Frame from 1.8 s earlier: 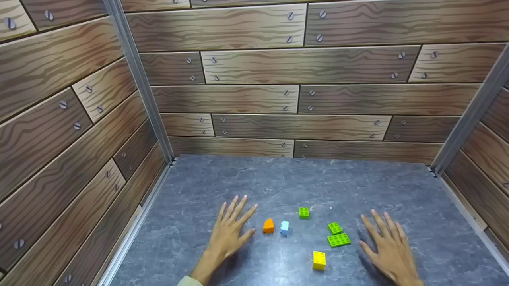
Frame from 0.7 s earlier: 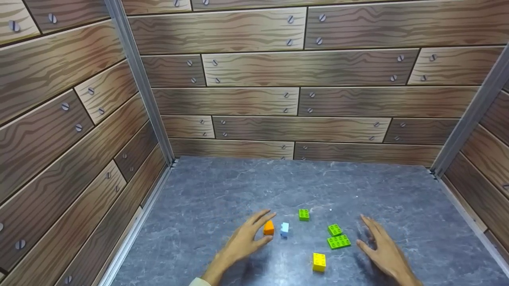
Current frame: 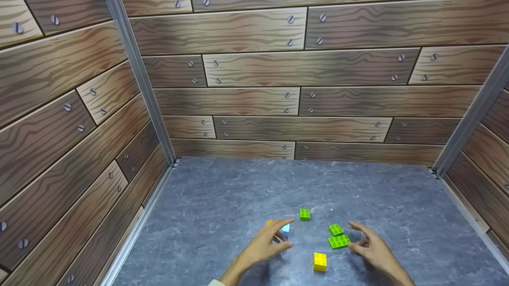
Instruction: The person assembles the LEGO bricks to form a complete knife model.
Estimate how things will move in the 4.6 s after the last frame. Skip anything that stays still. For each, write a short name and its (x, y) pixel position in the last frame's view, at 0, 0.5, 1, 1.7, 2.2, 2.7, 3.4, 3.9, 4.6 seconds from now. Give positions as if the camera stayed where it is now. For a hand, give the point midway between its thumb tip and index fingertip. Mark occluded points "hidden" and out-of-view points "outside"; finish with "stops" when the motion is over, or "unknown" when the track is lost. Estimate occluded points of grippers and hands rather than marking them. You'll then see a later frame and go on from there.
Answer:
left hand: (300, 232) (309, 238) (318, 249) (327, 257) (326, 261) stops
right hand: (352, 234) (348, 238) (345, 241) (347, 242) (345, 243) (345, 245) (344, 240) (339, 238) (333, 241)

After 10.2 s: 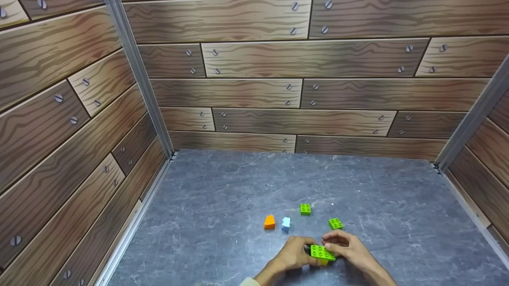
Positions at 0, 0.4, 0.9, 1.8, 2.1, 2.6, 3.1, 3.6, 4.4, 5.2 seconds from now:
right hand: (328, 241) (331, 235) (337, 228) (346, 221) (344, 221) (340, 222) (339, 225) (338, 229) stops

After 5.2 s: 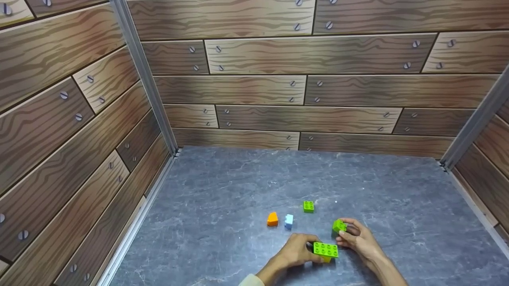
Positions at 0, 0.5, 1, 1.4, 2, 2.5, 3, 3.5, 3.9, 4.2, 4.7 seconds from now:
small green 2x2 brick: (340, 226) (336, 226) (334, 232) (330, 239) (329, 243) stops
right hand: (342, 227) (339, 225) (336, 231) (332, 239) (331, 242) stops

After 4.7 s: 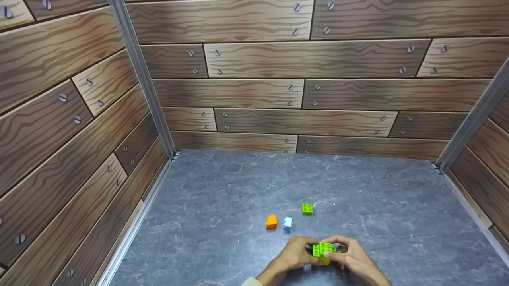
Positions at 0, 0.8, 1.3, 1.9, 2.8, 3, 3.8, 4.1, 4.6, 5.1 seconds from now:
left hand: (327, 257) (327, 256) (327, 254) (323, 254) (311, 232) (310, 228) (303, 225) (300, 225) (297, 226) (297, 230)

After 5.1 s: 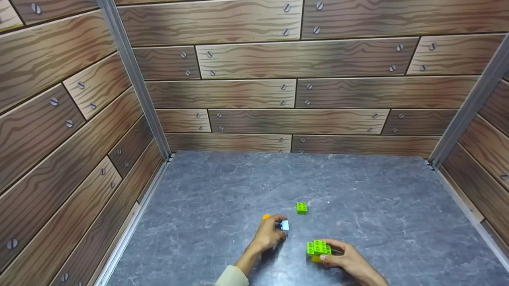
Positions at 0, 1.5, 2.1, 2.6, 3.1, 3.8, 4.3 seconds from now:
light blue brick: (284, 226) (296, 225) (301, 227) (307, 232) (315, 238) (319, 241) (321, 242)
left hand: (292, 229) (305, 227) (311, 229) (317, 232) (324, 240) (328, 243) (329, 244)

